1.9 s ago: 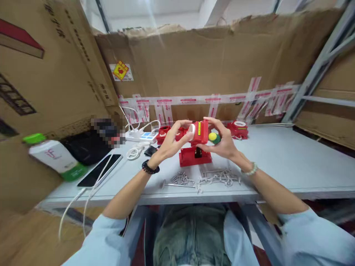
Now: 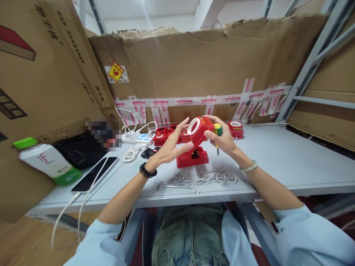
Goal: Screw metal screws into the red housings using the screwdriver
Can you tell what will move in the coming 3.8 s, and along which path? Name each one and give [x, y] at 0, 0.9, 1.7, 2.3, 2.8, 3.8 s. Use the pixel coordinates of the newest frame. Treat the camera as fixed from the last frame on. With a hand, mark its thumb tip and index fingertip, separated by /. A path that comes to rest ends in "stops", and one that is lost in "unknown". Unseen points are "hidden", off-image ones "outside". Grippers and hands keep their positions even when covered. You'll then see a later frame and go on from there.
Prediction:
red housing cover with white ring: [198, 131] [195, 126] [195, 128] [199, 121] stops
black square switch part with red button: [149, 152] [149, 152] [157, 150] [198, 147] stops
left hand: [194, 144]/[191, 118] [174, 134]/[172, 119] [162, 145]/[159, 149] [197, 145]/[198, 145] [197, 148]/[198, 142] [197, 148]/[199, 143]
right hand: [201, 132]/[202, 118] [201, 136]/[205, 120] [199, 137]/[205, 121] [204, 131]/[211, 115] [202, 133]/[209, 116] [201, 133]/[207, 118]

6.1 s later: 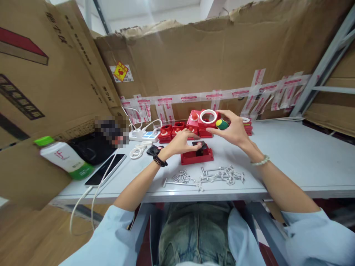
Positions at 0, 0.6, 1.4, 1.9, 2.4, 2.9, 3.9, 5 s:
green and yellow screwdriver: [222, 124] [221, 125] [220, 126] [215, 134] [210, 143] stops
red housing cover with white ring: [202, 120] [202, 120] [201, 122] [195, 136] [195, 143] [195, 146] stops
left hand: [201, 146]/[202, 142] [202, 146]/[202, 142] [193, 136]/[188, 134] [199, 147]/[195, 130] [199, 152]/[196, 137] [199, 157]/[197, 141] [200, 157]/[196, 144] [201, 161]/[194, 146]
right hand: [207, 130]/[213, 113] [206, 130]/[213, 114] [205, 132]/[210, 117] [202, 142]/[199, 131] [202, 150]/[199, 144] [203, 151]/[199, 146] [204, 151]/[201, 145] [205, 152]/[207, 141]

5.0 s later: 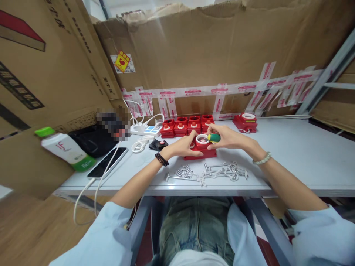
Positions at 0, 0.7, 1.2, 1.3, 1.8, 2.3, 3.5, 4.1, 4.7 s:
green and yellow screwdriver: [213, 138] [213, 138] [222, 127] [216, 131] [200, 144] [202, 143] [239, 126] [222, 121] [217, 121]
left hand: [204, 156]/[197, 142] [207, 157]/[203, 139] [206, 157]/[205, 138] [206, 157]/[205, 138] [205, 156]/[200, 150] [206, 156]/[206, 141] [207, 157]/[204, 139] stops
right hand: [209, 147]/[211, 137] [208, 148]/[215, 141] [215, 106]/[220, 122] [209, 110]/[215, 126] [196, 138]/[200, 141] [198, 131]/[203, 136] [240, 112]/[242, 119] [213, 111]/[217, 101] [211, 115]/[212, 104]

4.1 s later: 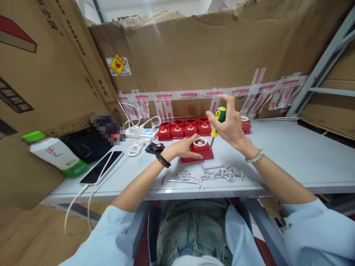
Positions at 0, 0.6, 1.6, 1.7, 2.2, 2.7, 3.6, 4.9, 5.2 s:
green and yellow screwdriver: [217, 123] [213, 123] [213, 123] [214, 123] [216, 124] [217, 124] [215, 126] [196, 141] [194, 145]
left hand: [204, 158]/[202, 140] [204, 158]/[202, 140] [204, 158]/[202, 141] [204, 159]/[202, 140] [204, 159]/[202, 140] [204, 159]/[202, 140] [204, 158]/[202, 140] [202, 157]/[201, 147] [201, 156]/[200, 150]
right hand: [209, 114]/[213, 104] [207, 117]/[209, 108] [207, 120]/[209, 110] [208, 120]/[209, 110] [206, 119]/[210, 112] [207, 119]/[212, 111] [211, 130]/[208, 115] [189, 143]/[197, 130] [187, 148]/[191, 135]

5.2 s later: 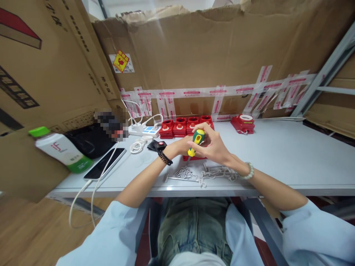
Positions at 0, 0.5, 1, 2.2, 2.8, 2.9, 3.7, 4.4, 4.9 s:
green and yellow screwdriver: [196, 143] [199, 139] [205, 134] [231, 115] [229, 118] [229, 118] [227, 119] [227, 119] [223, 117]
left hand: [202, 155]/[202, 149] [206, 156]/[205, 145] [204, 157]/[205, 137] stops
right hand: [190, 146]/[194, 134] [192, 140]/[200, 128] [199, 130]/[209, 121] [228, 106]/[238, 102] [226, 110]/[237, 108] [226, 110]/[237, 108] [224, 113]/[235, 110] [223, 112]/[234, 108] [218, 111]/[226, 108]

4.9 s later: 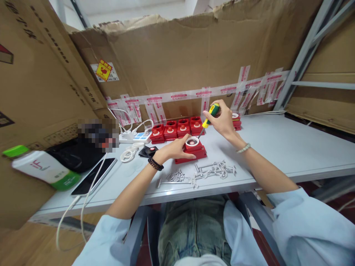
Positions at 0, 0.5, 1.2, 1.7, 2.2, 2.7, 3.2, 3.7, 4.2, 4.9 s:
green and yellow screwdriver: [209, 117] [198, 116] [196, 119] [199, 117] [199, 117] [200, 118] [200, 117] [200, 117] [196, 120] [205, 111]
left hand: [196, 158]/[193, 139] [197, 158]/[193, 139] [197, 158]/[193, 139] [197, 158]/[193, 139] [197, 158]/[192, 139] [197, 158]/[193, 140] [197, 157]/[193, 137] [185, 156]/[184, 142] stops
right hand: [203, 112]/[211, 108] [196, 116]/[191, 102] [191, 116]/[190, 105] [197, 116]/[193, 102] unknown

